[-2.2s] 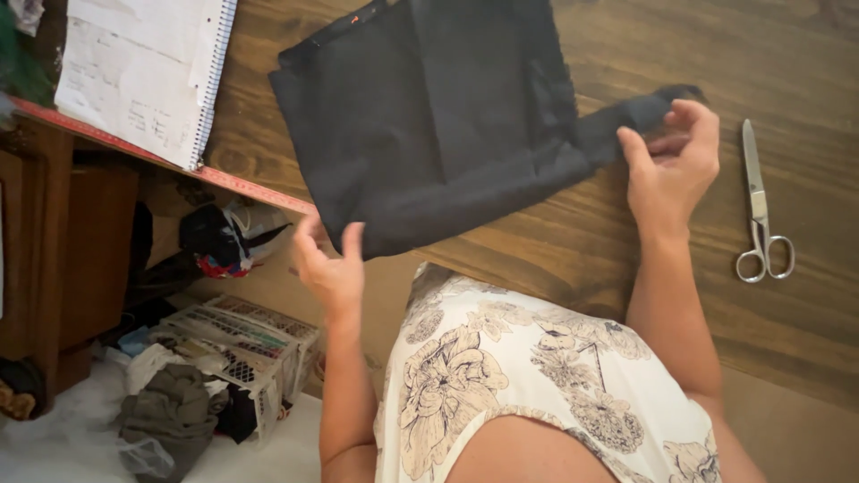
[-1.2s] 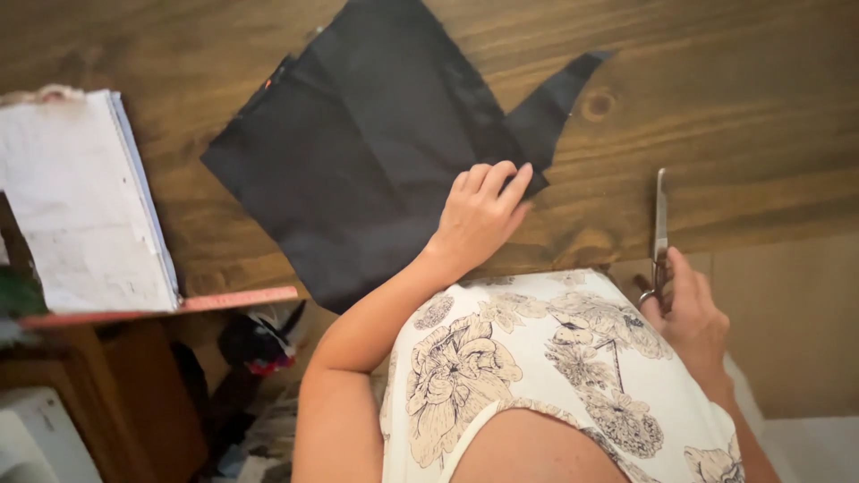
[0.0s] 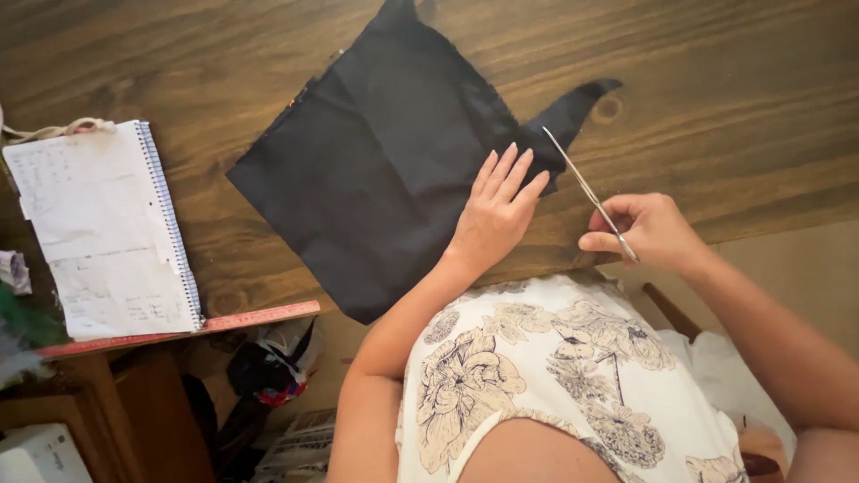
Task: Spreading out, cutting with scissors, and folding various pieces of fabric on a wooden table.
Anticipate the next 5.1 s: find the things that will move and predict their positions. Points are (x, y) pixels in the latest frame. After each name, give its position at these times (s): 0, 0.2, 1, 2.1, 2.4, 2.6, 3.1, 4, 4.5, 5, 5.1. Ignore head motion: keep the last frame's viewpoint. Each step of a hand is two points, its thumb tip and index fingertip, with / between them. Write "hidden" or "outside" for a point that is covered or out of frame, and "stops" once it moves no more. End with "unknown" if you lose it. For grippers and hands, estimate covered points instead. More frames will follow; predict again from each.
black fabric piece: (383, 168) (385, 165) (396, 162) (432, 179) (433, 181) (399, 170) (399, 170) (399, 170) (392, 140) (427, 155) (430, 168)
metal scissors: (593, 199) (574, 175) (569, 140) (442, 19) (431, 8) (449, 7) (661, 27) hidden hidden hidden hidden
pointed black fabric scrap: hidden hidden (553, 63) (553, 63) (553, 63) (553, 63) (565, 66) (224, 416) hidden hidden hidden
left hand: (535, 190)/(545, 173) (533, 193)/(549, 176) (548, 213)/(546, 182) outside outside outside (562, 125)/(573, 76) (228, 407)/(225, 411) (202, 407)/(188, 425) (320, 302)/(327, 286) (302, 299)/(318, 290)
right hand: (584, 246)/(594, 227) (568, 223)/(581, 208) (560, 195)/(608, 180) (443, 94)/(492, 77) (433, 83)/(493, 62) (444, 77)/(499, 60) (641, 90)/(674, 29) unknown

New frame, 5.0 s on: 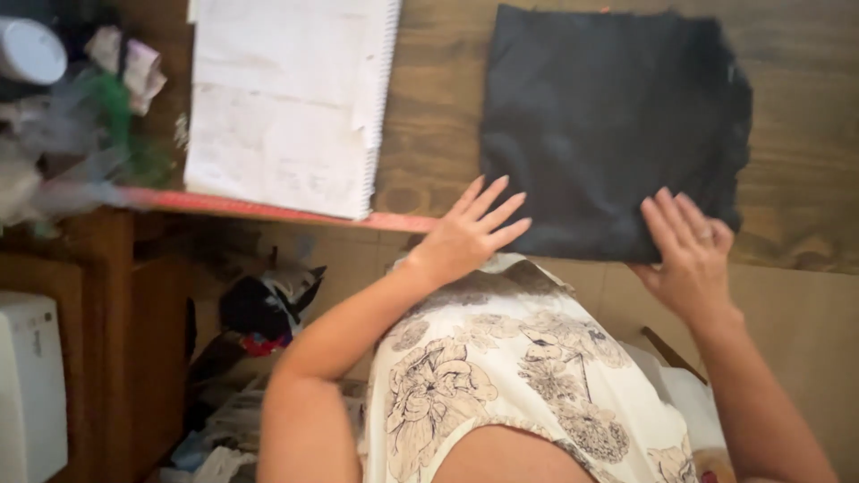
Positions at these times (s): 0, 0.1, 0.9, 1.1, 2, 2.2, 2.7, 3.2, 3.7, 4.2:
black fabric piece: (615, 134) (611, 148) (602, 124) (585, 120) (585, 130) (594, 127) (616, 133) (619, 126) outside outside
left hand: (497, 242)/(525, 225) (490, 232)/(517, 226) (518, 60)/(493, 67) (505, 58)/(490, 68) (647, 156)/(666, 94) (613, 97)/(630, 23) (618, 119)/(620, 111) (614, 118)/(599, 109) outside (490, 15)/(491, 2)
right hand: (633, 257)/(646, 207) (671, 260)/(655, 229) (738, 83)/(761, 96) (707, 90)/(733, 69) (724, 109)/(729, 119) (732, 115)/(777, 119) (733, 105)/(832, 78) (661, 145)/(692, 107) outside outside

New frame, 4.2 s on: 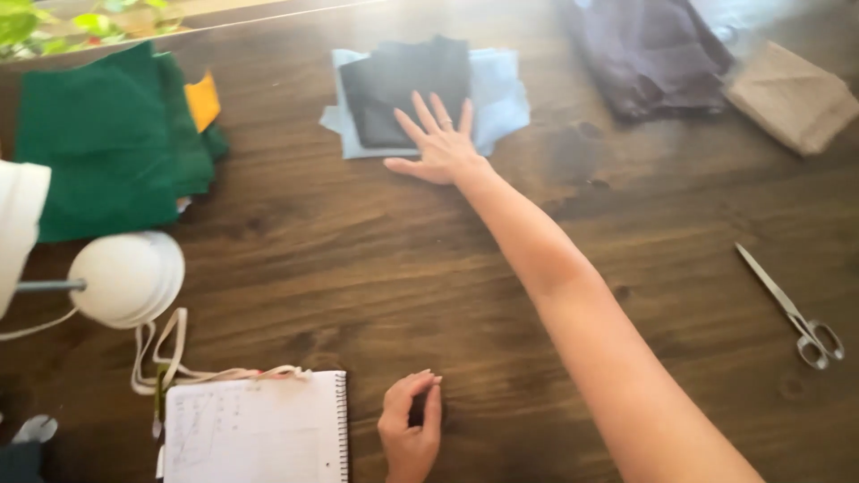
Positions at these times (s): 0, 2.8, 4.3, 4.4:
coral red satin fabric: hidden outside (625, 398) (616, 401)
left hand: (433, 389)/(431, 379) outside (634, 385)/(590, 313) (615, 387)/(582, 308)
right hand: (388, 161)/(397, 107) (779, 229)/(782, 227) (586, 250)/(576, 244) (609, 223)/(608, 226)

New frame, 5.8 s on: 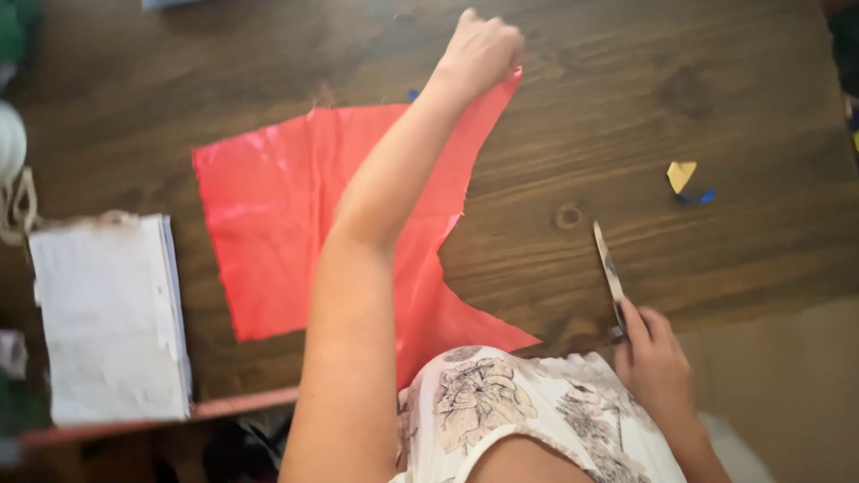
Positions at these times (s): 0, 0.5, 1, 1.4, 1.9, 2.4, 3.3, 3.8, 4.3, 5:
metal scissors: (613, 282) (532, 163) (540, 104) (708, 123) (676, 78) (674, 95) (789, 109) (677, 127) (644, 147) (573, 190)
coral red satin fabric: (356, 228) (320, 225) (326, 212) (355, 222) (375, 170) (400, 173) (388, 209) (388, 209) (388, 209) (384, 215)
small coral fabric scrap: hidden hidden (548, 42) (406, 77) hidden hidden hidden hidden hidden hidden
left hand: (510, 67)/(506, 66) (571, 27)/(574, 40) (540, 27)/(548, 31) (408, 95)/(409, 84) (486, 18)/(478, 26) (519, 134)/(522, 141) (667, 205)/(685, 184) (445, 303)/(490, 299) (185, 242)/(186, 227) (265, 115)/(235, 139)
right hand: (624, 349)/(623, 298) (511, 214)/(553, 202) (524, 151)/(533, 133) (686, 187)/(709, 144) (698, 129)/(689, 91) (662, 154)/(676, 114) (738, 163)/(776, 126) (682, 156)/(703, 121) (580, 176)/(582, 178) (464, 321)/(489, 272)

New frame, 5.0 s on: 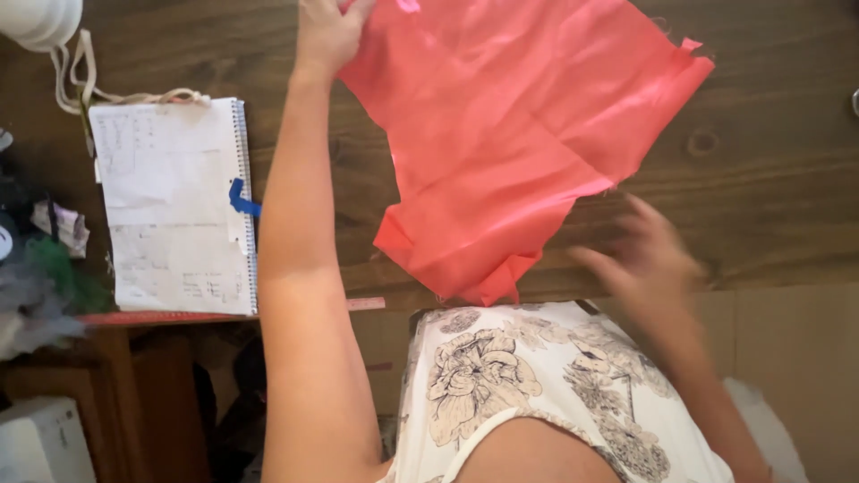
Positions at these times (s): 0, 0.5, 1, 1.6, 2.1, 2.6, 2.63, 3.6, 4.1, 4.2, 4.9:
coral red satin fabric: (510, 127) (514, 147) (658, 305) (524, 156) (527, 150) (526, 166) (525, 164) (617, 149) (616, 152) (613, 152) (595, 150)
left hand: outside/(337, 23) (294, 210)/(321, 167) (376, 245)/(378, 262) (353, 107)/(354, 109) (353, 127)/(336, 83) (364, 110)/(357, 102) (366, 109)/(359, 102) (589, 172)/(571, 95) (536, 92)/(561, 72) (537, 94)/(547, 91) (510, 91)/(518, 68)
right hand: (588, 254)/(625, 203) (729, 176)/(753, 155) unknown

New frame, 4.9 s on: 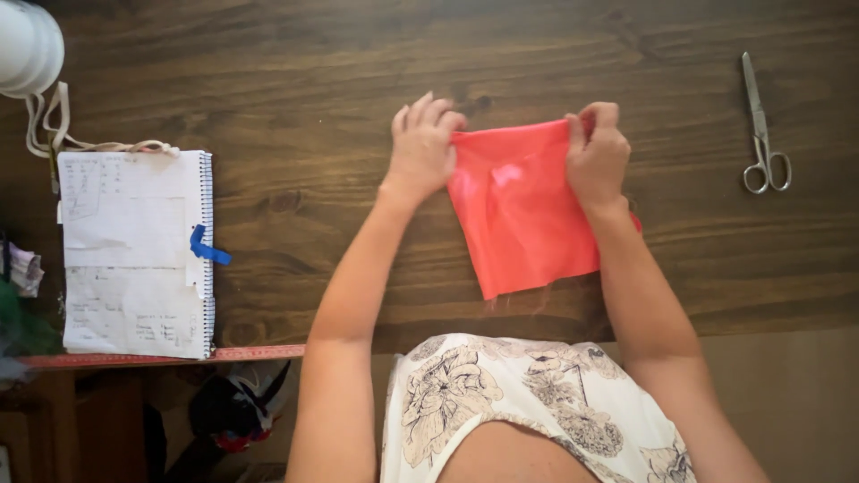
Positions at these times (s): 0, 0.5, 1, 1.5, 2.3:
coral red satin fabric: (526, 204) (522, 215) (573, 78) outside outside
left hand: (459, 147)/(465, 128) (534, 165)/(524, 132) (528, 34)/(544, 23) outside (288, 8)/(283, 7)
right hand: (573, 117)/(585, 116) (563, 197)/(601, 170) (637, 118)/(633, 75) outside (604, 136)/(595, 115)

